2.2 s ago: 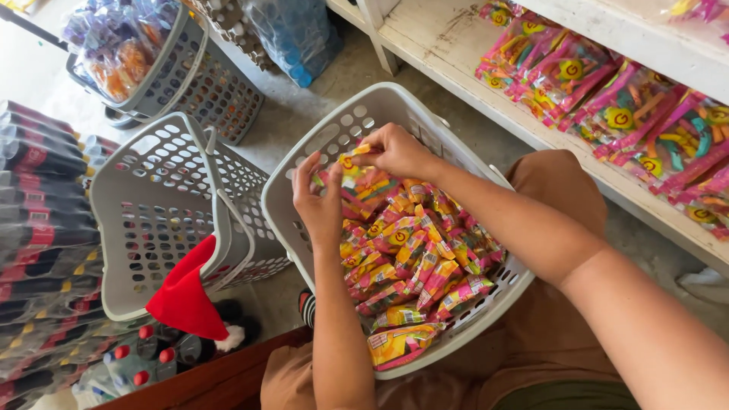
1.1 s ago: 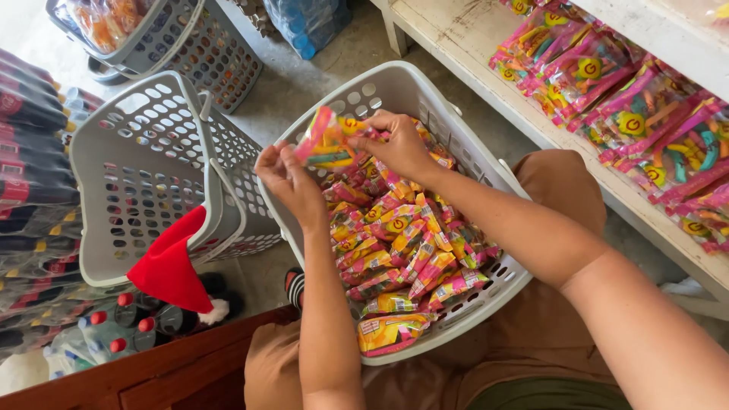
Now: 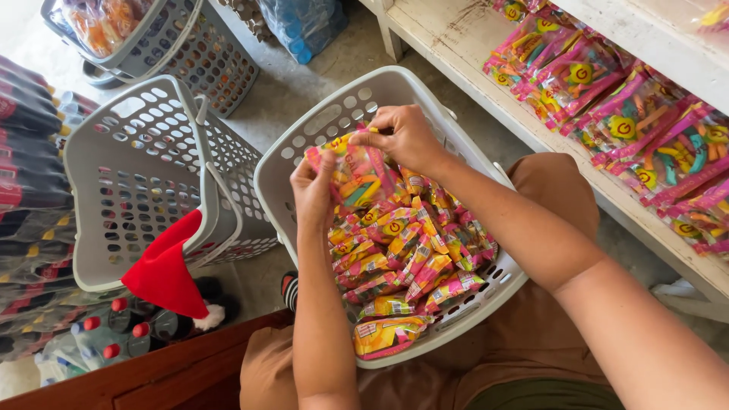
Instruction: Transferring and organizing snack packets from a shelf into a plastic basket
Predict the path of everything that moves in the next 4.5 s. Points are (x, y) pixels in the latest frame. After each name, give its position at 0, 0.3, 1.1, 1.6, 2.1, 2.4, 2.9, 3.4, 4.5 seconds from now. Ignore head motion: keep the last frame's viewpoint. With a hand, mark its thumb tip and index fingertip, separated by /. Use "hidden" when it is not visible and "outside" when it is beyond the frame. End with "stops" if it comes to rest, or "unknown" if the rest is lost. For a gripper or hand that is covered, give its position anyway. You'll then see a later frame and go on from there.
pink gummy candy packet: (353, 173) (360, 175) (324, 114) (440, 0) (469, 19) (469, 26) (465, 35) stops
left hand: (338, 152)/(333, 163) (376, 176)/(351, 154) (335, 146)/(307, 136) (325, 136)/(311, 123) (329, 134)/(327, 129) (331, 137)/(331, 132) (327, 142)/(328, 137) (325, 151)/(326, 147) (344, 154)/(355, 190)
right hand: (351, 138)/(371, 151) (360, 131)/(381, 138) (348, 140)/(357, 127) (450, 13)/(436, 29) (464, 27)/(469, 34) (466, 33)/(464, 38) (428, 26)/(426, 38) (378, 146)/(384, 128) (353, 131)/(354, 137)

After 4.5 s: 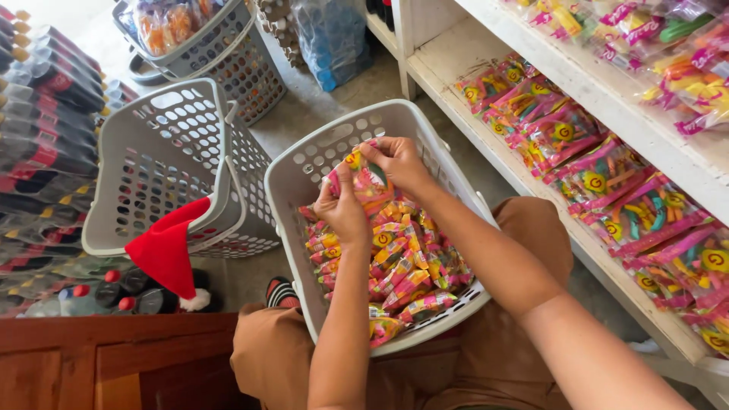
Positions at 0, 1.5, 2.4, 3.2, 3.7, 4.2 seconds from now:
pink gummy candy packet: (364, 179) (348, 172) (361, 185) (351, 181) (329, 169) (328, 170)
left hand: (348, 163)/(352, 195) (322, 175)/(325, 181) (347, 173)/(354, 189) (372, 192)/(349, 182) (345, 181)/(328, 176) (349, 185)/(326, 175)
right hand: (359, 148)/(359, 153) (366, 139)/(363, 129) (367, 135)/(367, 151) (368, 139)/(362, 143) (342, 165)/(346, 149) (339, 186)/(341, 167)

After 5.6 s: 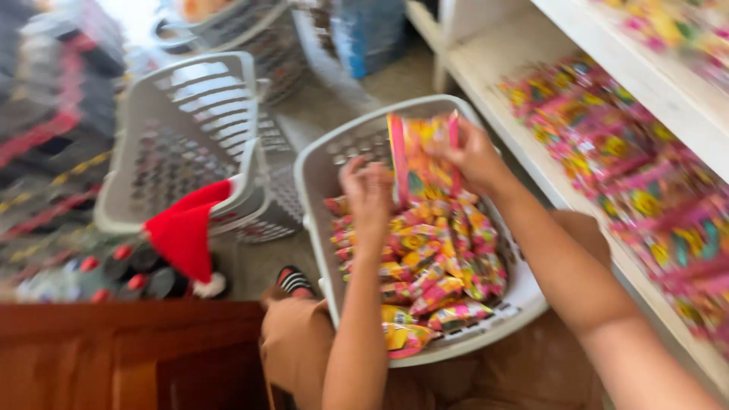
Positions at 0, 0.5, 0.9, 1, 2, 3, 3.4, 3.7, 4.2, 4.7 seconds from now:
pink gummy candy packet: (424, 156) (539, 86) (539, 88) (542, 93) (570, 84) (540, 114) stops
pink gummy worm packet: hidden hidden hidden hidden hidden hidden (427, 209) (417, 180) (417, 187) (418, 200)
left hand: (377, 168)/(362, 158) (420, 170)/(398, 152) (427, 168)/(401, 148) (423, 170)/(396, 149) (431, 186)/(409, 150) (441, 245)/(427, 232) (405, 200)/(401, 186) (406, 189)/(374, 174) (422, 199)/(410, 196) (411, 187)/(411, 198)
right hand: (434, 150)/(444, 131) (562, 83)/(564, 67) (556, 82)/(551, 71) (560, 92)/(552, 77) (538, 70)/(570, 60) (424, 191)/(430, 190) (435, 195)/(440, 183) (435, 177)/(433, 157) (428, 191)/(431, 182) (459, 163)/(447, 195)

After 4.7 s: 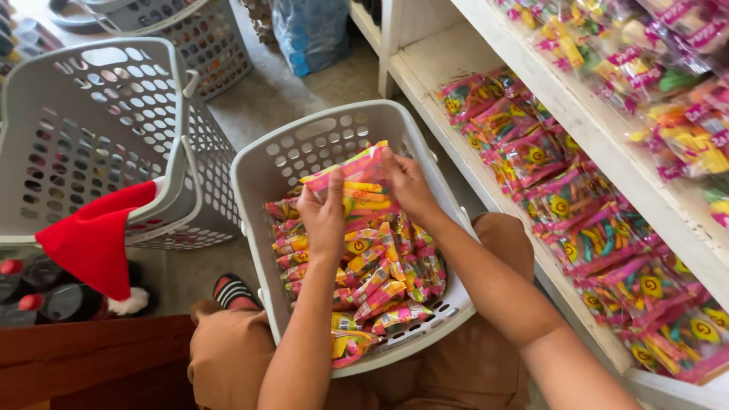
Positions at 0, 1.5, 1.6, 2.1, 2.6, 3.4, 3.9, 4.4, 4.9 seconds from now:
pink gummy worm packet: (351, 182) (354, 307) stops
pink gummy candy packet: hidden (350, 194) (350, 193) (346, 181) (378, 198) (339, 142) (364, 184) (371, 194) (359, 174)
left hand: (338, 168)/(340, 179) (358, 177)/(351, 177) (352, 176)/(347, 175) (321, 160)/(330, 175) (379, 192)/(375, 196) (342, 161)/(352, 186) (358, 178)/(338, 160) (355, 163)/(357, 180) (324, 160)/(332, 166)
right hand: (384, 143)/(375, 175) (353, 175)/(357, 172) (357, 177)/(360, 173) (366, 157)/(366, 157) (372, 160)/(379, 185) (405, 127)/(390, 129) (364, 187)/(371, 172) (360, 173)/(374, 169) (353, 190)/(369, 177)

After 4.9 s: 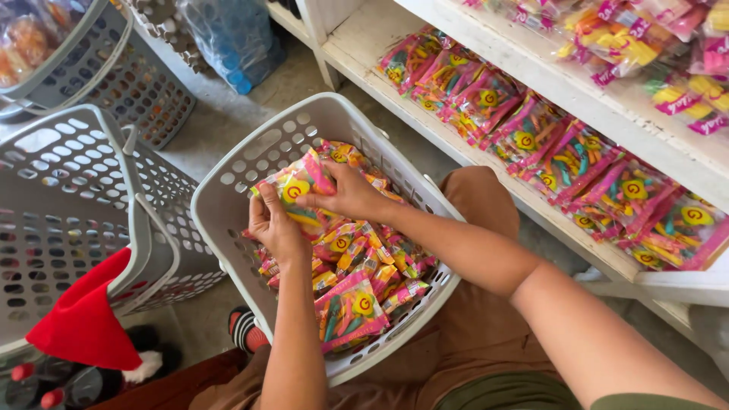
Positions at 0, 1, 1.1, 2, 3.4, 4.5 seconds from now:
pink gummy candy packet: (296, 190) (341, 186) (350, 157) (398, 51) (395, 69) (395, 69)
pink gummy candy packet: hidden hidden hidden hidden (284, 184) (303, 184)
left hand: (265, 185)/(275, 188) (350, 200)/(335, 187) (322, 173)/(317, 162) (315, 163)/(307, 154) (260, 196)/(237, 192) (268, 183)/(268, 193)
right hand: (304, 204)/(317, 186) (346, 184)/(330, 158) (360, 141)/(350, 129) (391, 27)/(399, 8) (284, 188)/(295, 180) (303, 138)/(311, 148)

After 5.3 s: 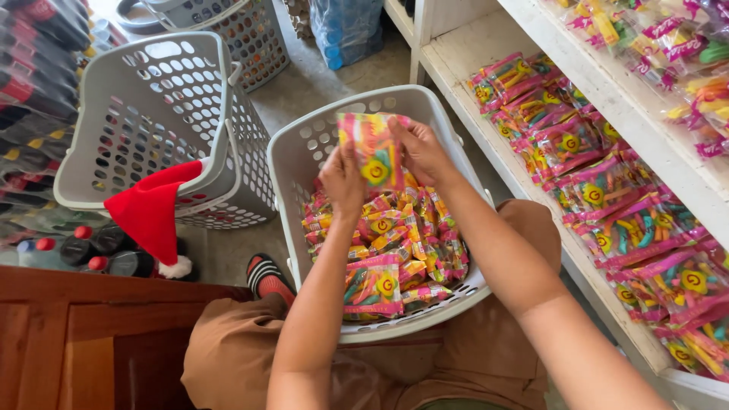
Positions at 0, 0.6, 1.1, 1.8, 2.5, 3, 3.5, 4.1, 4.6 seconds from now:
pink gummy candy packet: (372, 151) (375, 169) (351, 149) (367, 164) (368, 158) (354, 162) (348, 145) (373, 151) (364, 151)
left hand: (348, 142)/(355, 162) (362, 140)/(363, 163) (316, 146)/(319, 149) (352, 144)/(349, 148) (359, 146)/(350, 142) (332, 135)/(334, 145) (316, 131)/(321, 134) (377, 163)/(361, 163) (364, 150)/(348, 148)
right hand: (390, 120)/(386, 126) (379, 130)/(385, 138) (370, 130)/(365, 125) (364, 137)/(376, 151) (373, 155)/(377, 149) (367, 145)/(381, 153) (353, 156)/(364, 140) (392, 137)/(390, 164) (374, 151)/(390, 165)

